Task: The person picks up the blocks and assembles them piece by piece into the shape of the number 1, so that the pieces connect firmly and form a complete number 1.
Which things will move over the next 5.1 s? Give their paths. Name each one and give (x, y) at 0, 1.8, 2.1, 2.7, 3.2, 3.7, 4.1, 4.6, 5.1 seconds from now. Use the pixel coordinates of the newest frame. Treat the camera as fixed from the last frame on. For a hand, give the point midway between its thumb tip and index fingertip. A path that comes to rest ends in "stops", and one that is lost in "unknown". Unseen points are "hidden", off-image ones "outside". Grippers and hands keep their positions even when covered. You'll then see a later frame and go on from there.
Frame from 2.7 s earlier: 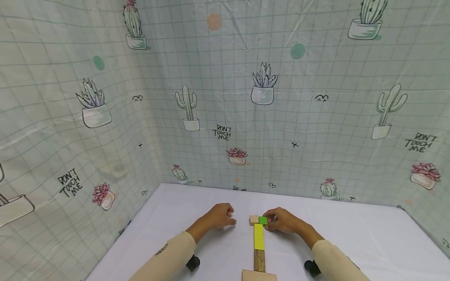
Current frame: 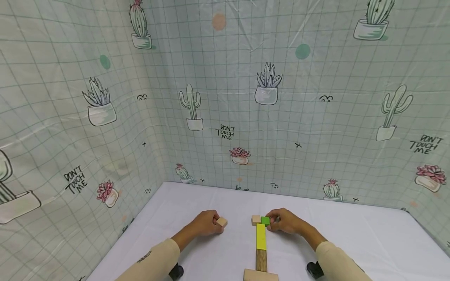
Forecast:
small natural wooden cube: (222, 222) (223, 222) (223, 222) (224, 222) (226, 222) (229, 222) (233, 223) (237, 223) (241, 224)
left hand: (223, 225) (223, 224) (223, 223) (224, 224) (226, 224) (229, 224) (233, 224) (237, 225) (241, 225)

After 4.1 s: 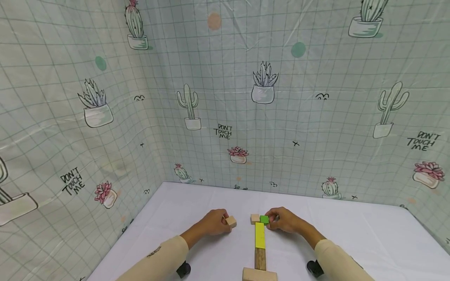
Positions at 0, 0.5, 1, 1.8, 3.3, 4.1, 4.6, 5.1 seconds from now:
small natural wooden cube: (231, 222) (236, 222) (239, 223) (244, 223) (245, 220) (246, 220) (246, 219) hidden
left hand: (231, 224) (236, 224) (239, 224) (243, 224) (245, 222) stops

